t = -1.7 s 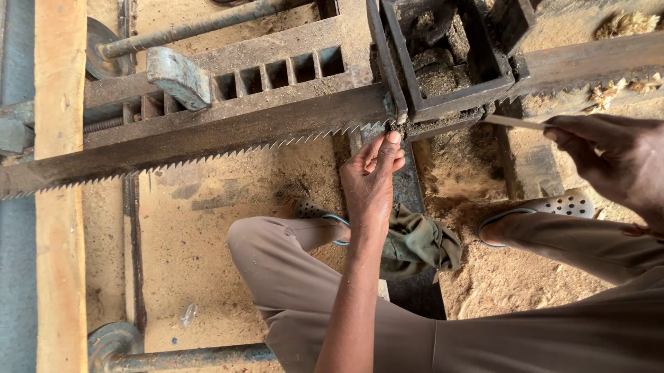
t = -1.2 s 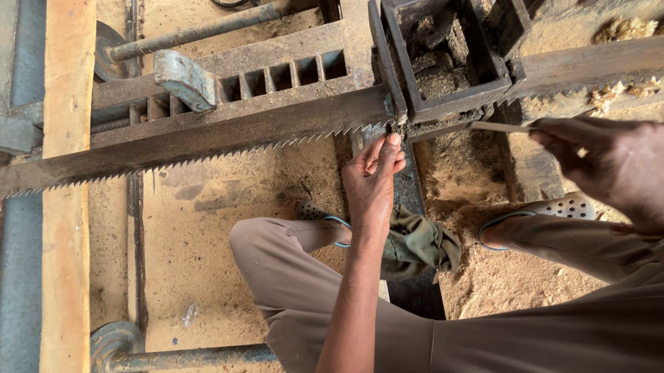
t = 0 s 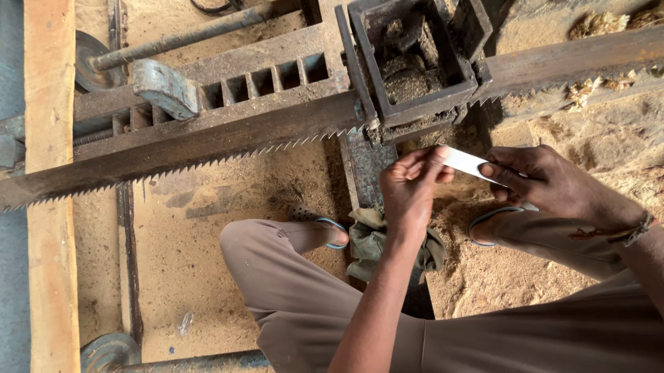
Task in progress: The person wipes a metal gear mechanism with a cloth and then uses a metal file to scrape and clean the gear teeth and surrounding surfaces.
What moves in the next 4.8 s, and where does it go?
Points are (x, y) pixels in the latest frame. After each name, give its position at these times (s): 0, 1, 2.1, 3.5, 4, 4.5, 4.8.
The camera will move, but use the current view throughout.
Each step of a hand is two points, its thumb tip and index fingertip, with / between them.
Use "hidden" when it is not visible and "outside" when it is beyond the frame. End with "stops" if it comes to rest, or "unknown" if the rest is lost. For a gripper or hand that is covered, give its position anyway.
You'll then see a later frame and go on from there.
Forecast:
green cloth rag: (380, 247) (431, 249) (396, 177) (427, 188) stops
long flat steel ruler: (477, 168) (465, 156) (532, 209) (578, 152) (594, 116) (589, 106) (590, 106)
left hand: (441, 154)/(440, 153) (431, 269)/(431, 219) (387, 155)/(383, 153) (437, 167)/(440, 161) (459, 153)/(461, 147) (467, 137)/(470, 136) (471, 136)/(471, 133)
right hand: (487, 170)/(480, 176) (480, 164)/(475, 157) (448, 192)/(430, 183) (483, 202)/(478, 206) (511, 128)/(507, 124) (503, 124)/(502, 119) (510, 121)/(511, 115)

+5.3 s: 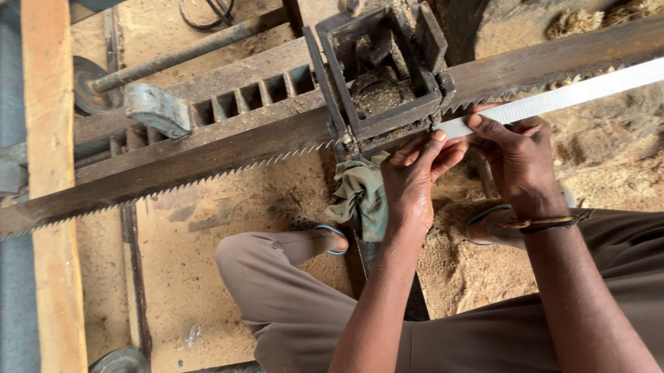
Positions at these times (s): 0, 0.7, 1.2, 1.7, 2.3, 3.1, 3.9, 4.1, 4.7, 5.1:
long flat steel ruler: (551, 100) (556, 104) (552, 104) (543, 106) (541, 109) (533, 108) (530, 108) (531, 105) (517, 107) (504, 112)
left hand: (439, 136)/(444, 132) (439, 138)/(447, 135) (383, 152)/(396, 155) (383, 152)/(394, 151) stops
right hand: (478, 121)/(478, 114) (486, 116)/(489, 107) (487, 110)/(485, 110) (488, 106)/(488, 108) (481, 111)/(485, 112) (471, 109)/(473, 110) (468, 112)/(472, 112) (467, 109)/(465, 110) (458, 109)/(463, 108) (445, 122)/(449, 124)

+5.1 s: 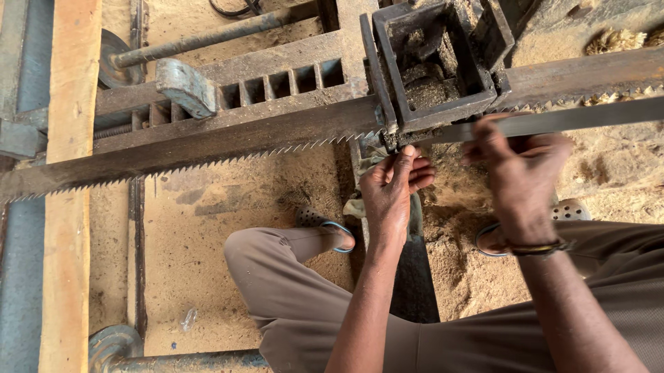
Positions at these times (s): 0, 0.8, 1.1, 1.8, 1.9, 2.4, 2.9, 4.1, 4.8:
long flat steel ruler: (550, 122) (531, 117) (524, 121) (520, 123) (525, 123) (518, 129) (523, 131) (530, 115) (527, 118)
left hand: (409, 152)/(420, 153) (398, 152)/(409, 152) (394, 152)/(406, 154) (392, 149)/(404, 154) (387, 151)/(403, 152) stops
right hand: (485, 128)/(487, 130) (464, 124)/(495, 118) (459, 127)/(486, 121) (444, 130)/(458, 129) (464, 125)/(480, 120) (460, 129)/(463, 127) (451, 136)/(487, 134) (472, 121)/(477, 122) (471, 114)/(468, 121)

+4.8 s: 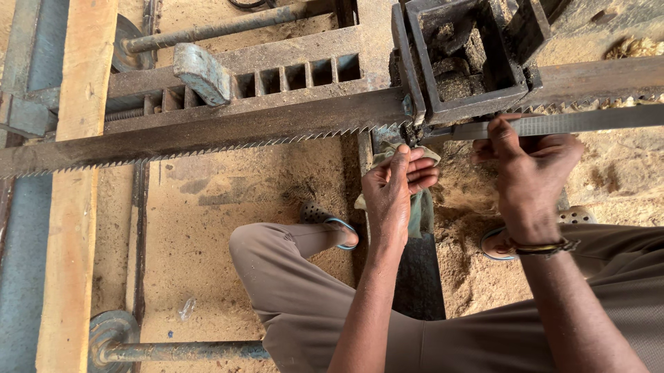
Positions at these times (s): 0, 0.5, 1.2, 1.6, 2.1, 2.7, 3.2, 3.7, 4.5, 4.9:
green cloth rag: (417, 202) (407, 179) (320, 192) (375, 215) (382, 194) (393, 190) (392, 194) (391, 195) (394, 198) (403, 201)
long flat steel ruler: (555, 123) (596, 136) (587, 130) (543, 191) (560, 198) (535, 218) (520, 176) (516, 167) (517, 156) (549, 208)
left hand: (404, 150)/(422, 153) (416, 201)/(368, 162) (318, 199)/(304, 195) (359, 220)/(362, 206) (366, 185)/(347, 177) (382, 174)/(370, 170) (380, 177)/(370, 176) (382, 177)/(370, 175) stops
right hand: (497, 116)/(492, 122) (568, 132)/(571, 132) (499, 133)/(495, 134) (427, 193)/(421, 183) (467, 193)/(461, 179) (469, 173)/(448, 154) (457, 156)/(442, 151) (452, 151)/(444, 148) (469, 153)/(458, 143) (462, 162)/(453, 164)

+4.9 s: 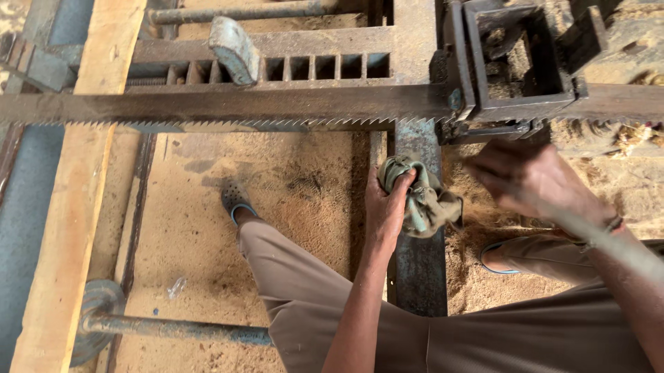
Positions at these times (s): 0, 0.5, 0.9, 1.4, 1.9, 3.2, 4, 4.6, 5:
green cloth rag: (421, 197) (433, 201) (432, 202) (431, 203) (442, 204) (427, 199) (425, 202) (439, 184) (444, 176)
long flat steel ruler: (571, 222) (588, 175) (579, 150) (584, 153) (589, 162) (563, 156) (555, 202) (554, 143) (551, 122)
left hand: (411, 171)/(389, 165) (417, 169)/(394, 161) (416, 166)/(409, 162) (414, 169)/(383, 166) (426, 165)/(417, 160) (409, 161)/(380, 157) (411, 165)/(381, 160) (432, 153)/(410, 152) (439, 146)/(425, 136)
right hand: (491, 165)/(480, 167) (545, 158)/(523, 160) (529, 138)/(516, 140) (536, 135)/(516, 139) (530, 136)/(514, 139) (513, 133)/(494, 147) (489, 164)/(489, 176) (493, 134)/(494, 127) (491, 144)/(486, 130)

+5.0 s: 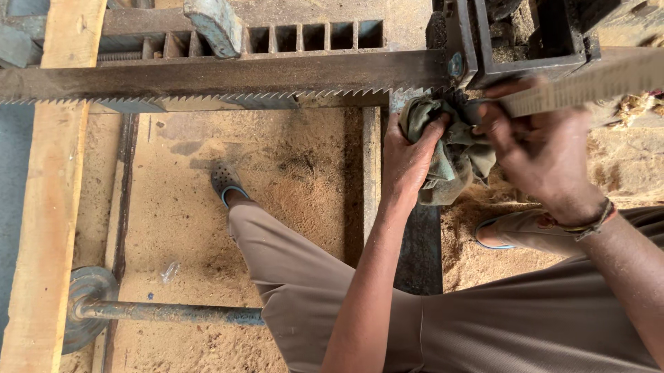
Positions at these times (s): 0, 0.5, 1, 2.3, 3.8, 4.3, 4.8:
green cloth rag: (448, 151) (445, 164) (446, 164) (443, 167) (438, 175) stops
long flat steel ruler: (569, 91) (563, 89) (552, 95) (556, 95) (552, 105) (569, 91) (558, 93)
left hand: (444, 119)/(429, 109) (437, 131)/(422, 124) (435, 129)/(424, 121) (433, 132)/(419, 121) (429, 142)/(418, 133) (432, 141)/(423, 133) (434, 140)/(422, 133)
right hand: (501, 117)/(496, 101) (521, 90)/(518, 82) (504, 98)/(503, 92) (512, 103)/(538, 88) (487, 113)/(510, 93) (478, 106)/(484, 96) (490, 120)/(480, 111)

